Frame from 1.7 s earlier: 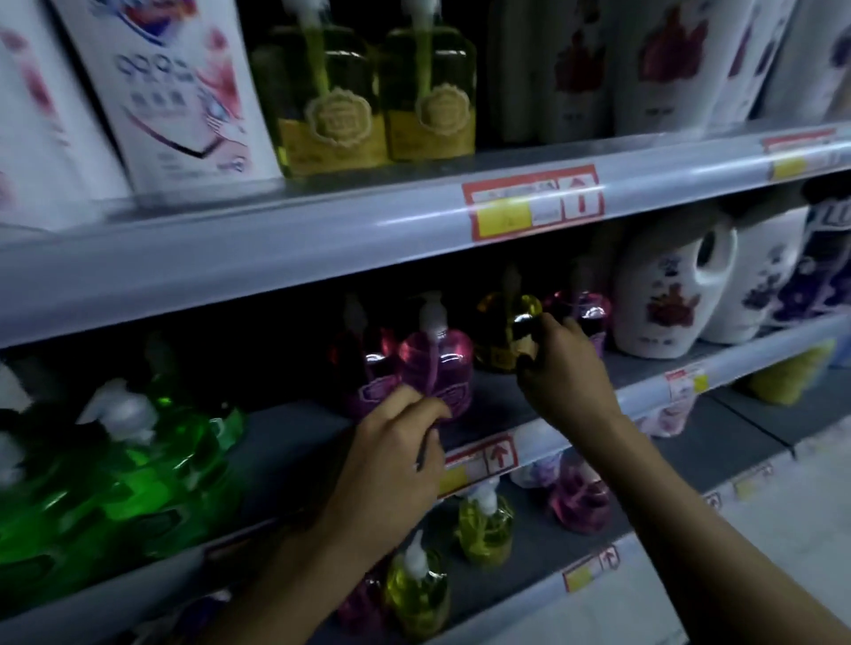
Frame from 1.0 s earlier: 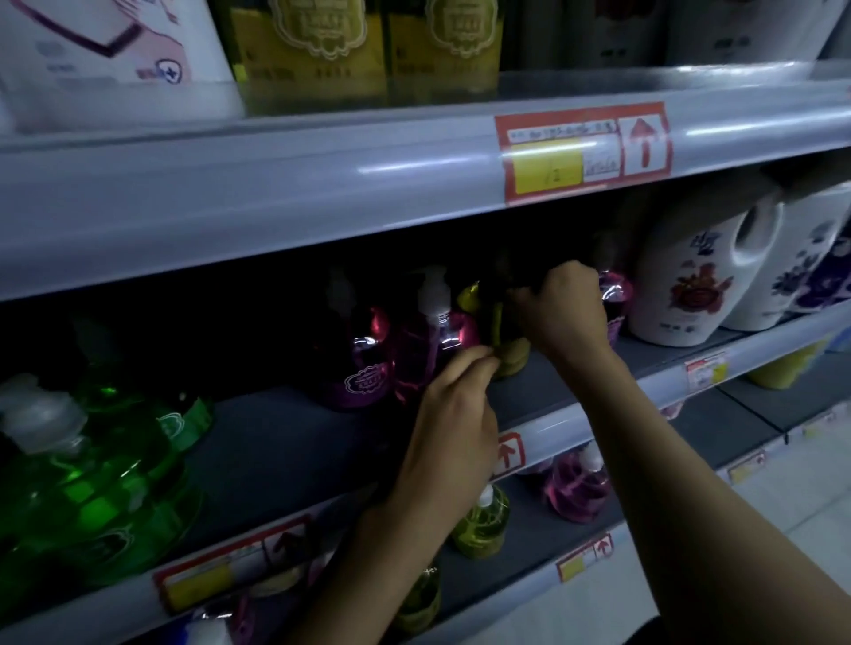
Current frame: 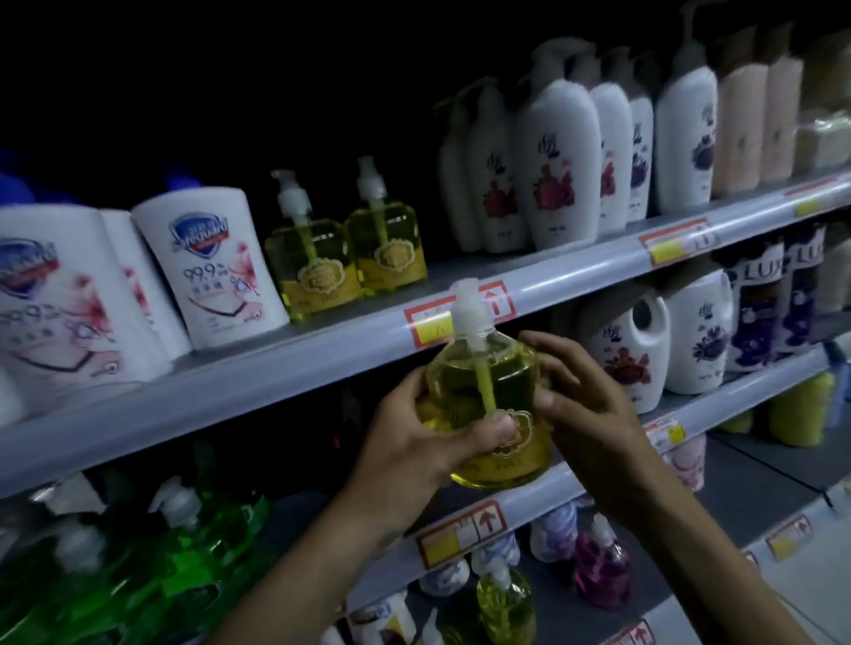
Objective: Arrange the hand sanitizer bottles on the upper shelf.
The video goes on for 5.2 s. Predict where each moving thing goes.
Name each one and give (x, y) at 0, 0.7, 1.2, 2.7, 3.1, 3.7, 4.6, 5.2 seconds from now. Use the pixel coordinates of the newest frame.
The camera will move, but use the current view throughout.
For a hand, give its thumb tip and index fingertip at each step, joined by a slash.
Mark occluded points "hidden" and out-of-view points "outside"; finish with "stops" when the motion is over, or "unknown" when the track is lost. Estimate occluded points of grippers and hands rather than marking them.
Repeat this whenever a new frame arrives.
yellow pump bottle: (487, 406) (478, 219) (468, 241) hidden hidden hidden hidden (473, 230)
yellow pump bottle: hidden hidden hidden outside outside outside (371, 577) (367, 574)
left hand: (509, 431)/(484, 369) (491, 226)/(458, 201) (409, 248)/(403, 205) outside outside outside (334, 627)/(337, 549) (350, 638)/(346, 559)
right hand: (533, 402)/(513, 341) (505, 224)/(479, 156) (473, 255)/(439, 197) outside/(427, 612) outside/(422, 623) (409, 606)/(393, 564) (405, 567)/(387, 557) (376, 576)/(356, 554)

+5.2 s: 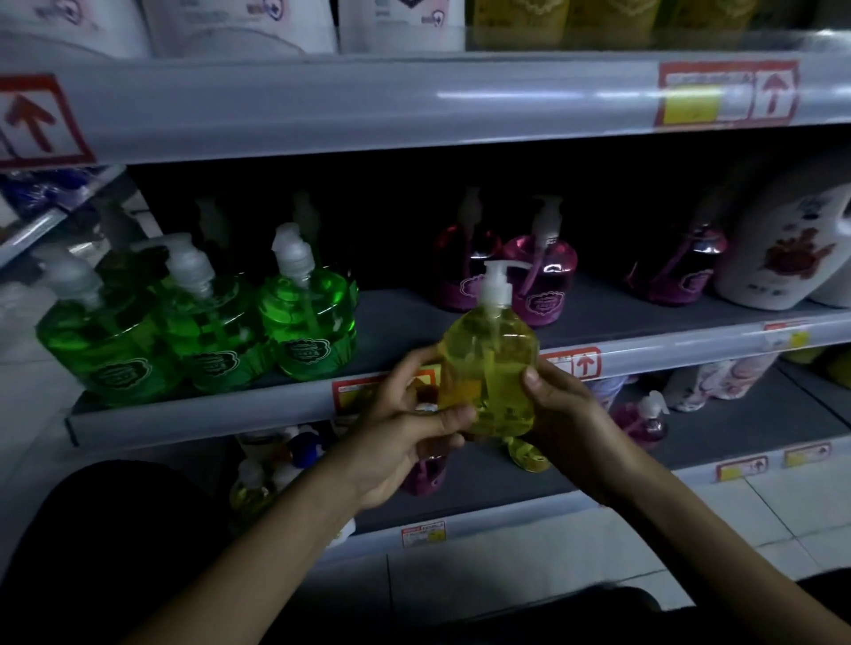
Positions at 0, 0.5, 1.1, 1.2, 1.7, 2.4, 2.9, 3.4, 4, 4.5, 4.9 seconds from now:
yellow pump bottle: (488, 370) (532, 326) outside outside outside outside outside outside stops
pink pump bottle: (425, 468) (425, 468) (425, 468) (425, 468) (425, 468) (425, 468) (425, 468) (425, 468) (425, 468) (424, 471) (454, 495)
left hand: (479, 417)/(465, 352) (510, 372)/(476, 287) outside outside outside outside outside (493, 309)/(499, 329) (402, 471)/(407, 436) (413, 487)/(422, 447) (443, 559)/(471, 489)
right hand: (514, 372)/(479, 350) (563, 323)/(521, 294) outside outside outside outside outside (567, 328)/(562, 327) (462, 477)/(463, 439) (417, 469)/(430, 434) (456, 461)/(479, 453)

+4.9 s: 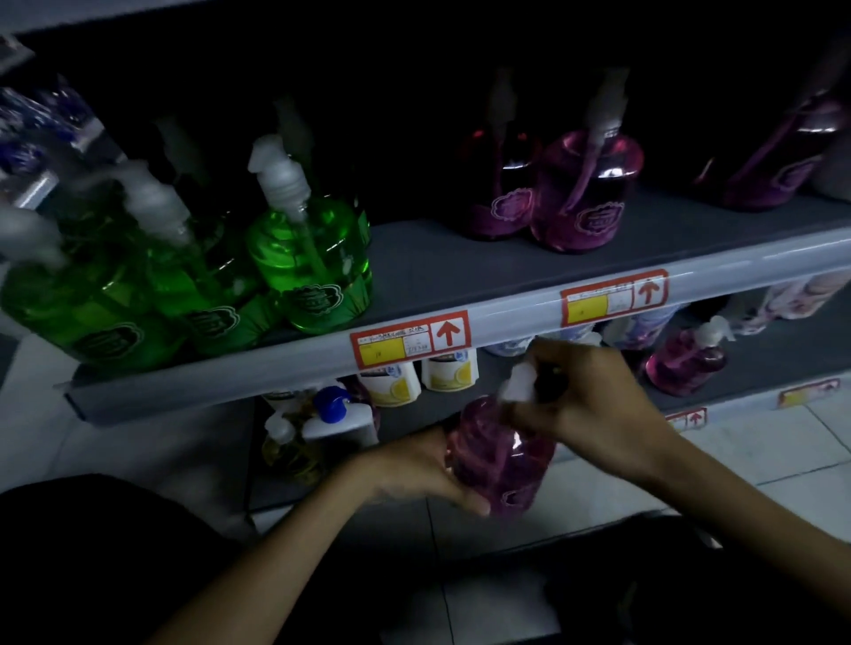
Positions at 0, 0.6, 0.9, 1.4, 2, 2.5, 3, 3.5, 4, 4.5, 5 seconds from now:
pink pump bottle: (500, 452) (494, 307) (478, 230) (410, 197) (408, 189) (391, 166) stops
pink pump bottle: (585, 189) (585, 189) (585, 189) (585, 189) (585, 189) (588, 196) (525, 216) (436, 227) (425, 244) (414, 248) (414, 248)
pink pump bottle: (499, 184) (499, 184) (499, 184) (499, 184) (499, 184) (499, 184) (499, 184) (499, 184) (499, 184) (499, 184) (489, 168)
left hand: (489, 513)/(515, 438) (483, 402)/(503, 354) (447, 266)/(449, 216) (346, 259)/(328, 196) (342, 264)/(336, 206) (515, 270)/(521, 215) (479, 283)/(469, 195) (421, 294)/(372, 203) (345, 270)/(328, 215) (398, 273)/(401, 208) (450, 272)/(444, 193)
right hand: (499, 413)/(528, 404) (521, 293)/(504, 217) (469, 282)/(493, 149) (383, 241)/(432, 170) (419, 234)/(443, 185) (563, 233)/(609, 137) (500, 270)/(549, 148) (422, 283)/(456, 155) (403, 286)/(438, 171) (549, 148)/(566, 127) (482, 203)/(484, 185)

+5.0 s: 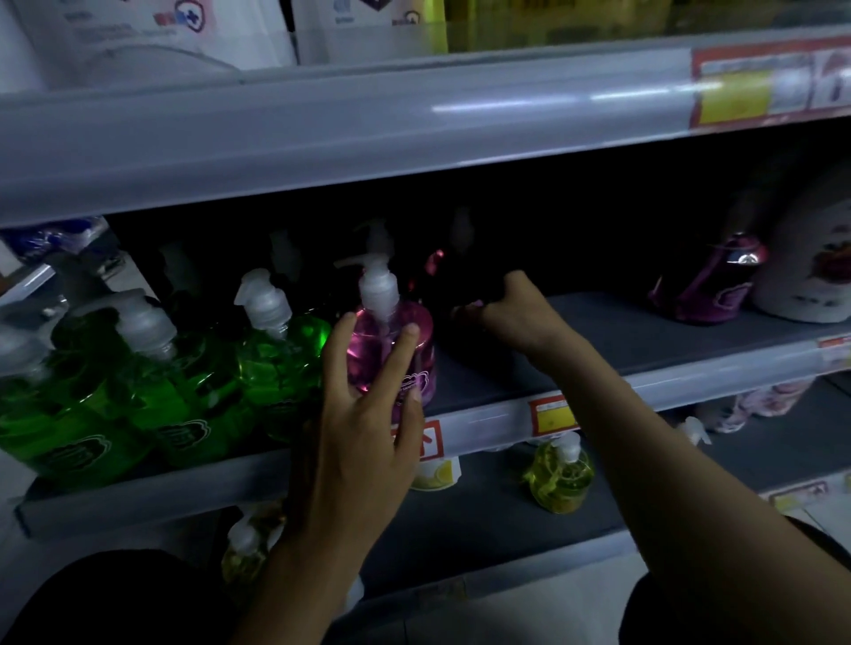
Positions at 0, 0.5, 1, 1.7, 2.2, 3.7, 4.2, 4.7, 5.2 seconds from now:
white Safeguard bottle with blue pump: (254, 591) (254, 591) (293, 571) (299, 597) hidden outside outside stops
yellow pump bottle: (245, 561) (245, 561) (245, 561) (245, 561) (245, 561) hidden hidden (254, 563) (263, 583)
left hand: (417, 390)/(411, 318) (412, 555)/(416, 561) (282, 554)/(288, 516) (316, 605)/(309, 544) unknown
right hand: (454, 313)/(457, 297) (465, 443)/(446, 433) (333, 557)/(333, 510) (333, 608)/(336, 527) unknown

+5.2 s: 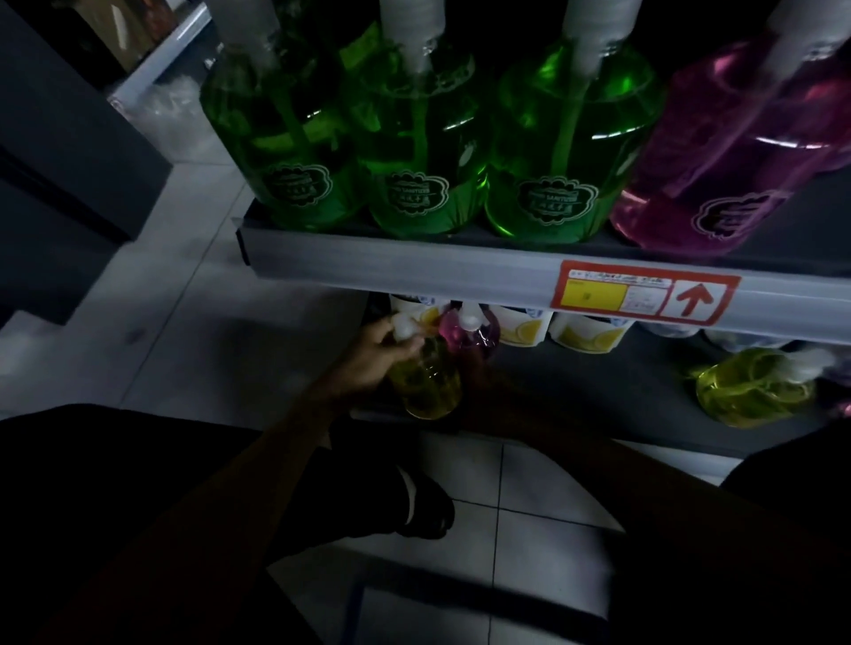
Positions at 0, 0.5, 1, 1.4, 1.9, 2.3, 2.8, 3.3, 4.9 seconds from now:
yellow pump bottle: (425, 376) (544, 407) (632, 432) (680, 433) hidden hidden hidden hidden hidden
left hand: (418, 348)/(422, 336) (503, 414)/(516, 376) (633, 467)/(622, 415) (775, 577)/(686, 368) unknown
right hand: (450, 391)/(441, 377) (590, 461)/(553, 419) (758, 494)/(679, 466) outside/(781, 434) unknown

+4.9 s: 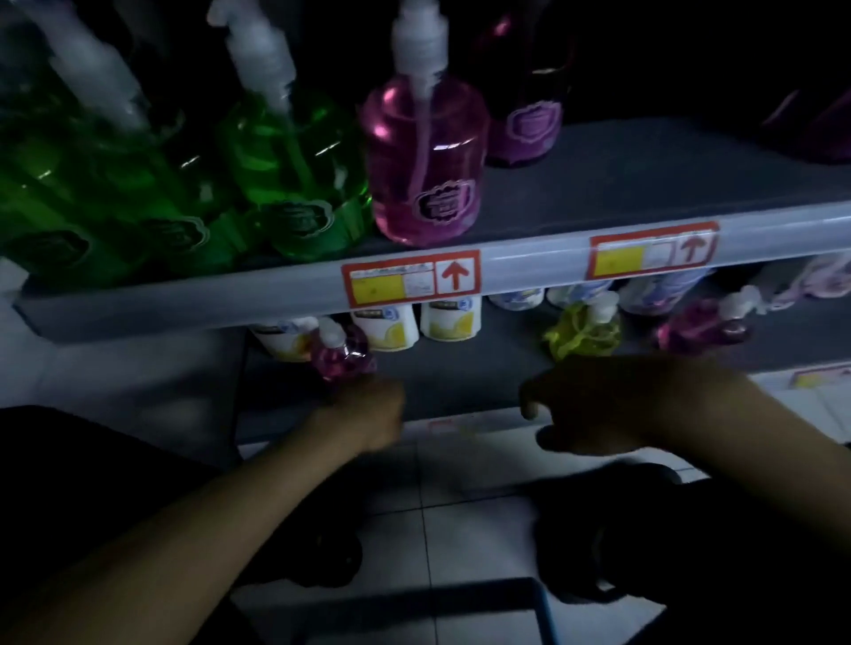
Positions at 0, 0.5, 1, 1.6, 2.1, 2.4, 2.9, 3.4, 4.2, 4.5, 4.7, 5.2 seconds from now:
pink pump bottle: (342, 355) (337, 358) (361, 379) (603, 330) (675, 230) (673, 119) (559, 137) (552, 140) stops
pink pump bottle: (818, 122) (818, 122) (818, 122) (818, 122) (818, 122) (818, 122) (818, 122) (818, 122) outside outside outside (744, 98)
left hand: (396, 410)/(398, 399) (349, 349)/(345, 357) (357, 384)/(363, 368) (596, 391)/(606, 340) (589, 236)/(607, 189) (448, 142)/(454, 57) (469, 147)/(465, 51) (465, 155)/(461, 67) (544, 207)/(585, 128) (650, 182)/(697, 127) outside (814, 149)/(780, 30)
right hand: (532, 425)/(537, 425) (366, 356)/(358, 341) (348, 354)/(360, 346) (633, 197)/(625, 184) (645, 259)/(672, 145) (621, 129)/(725, 3) (534, 113)/(581, 48) (576, 9)/(546, 44) (848, 91)/outside outside outside (771, 119)/(845, 54)

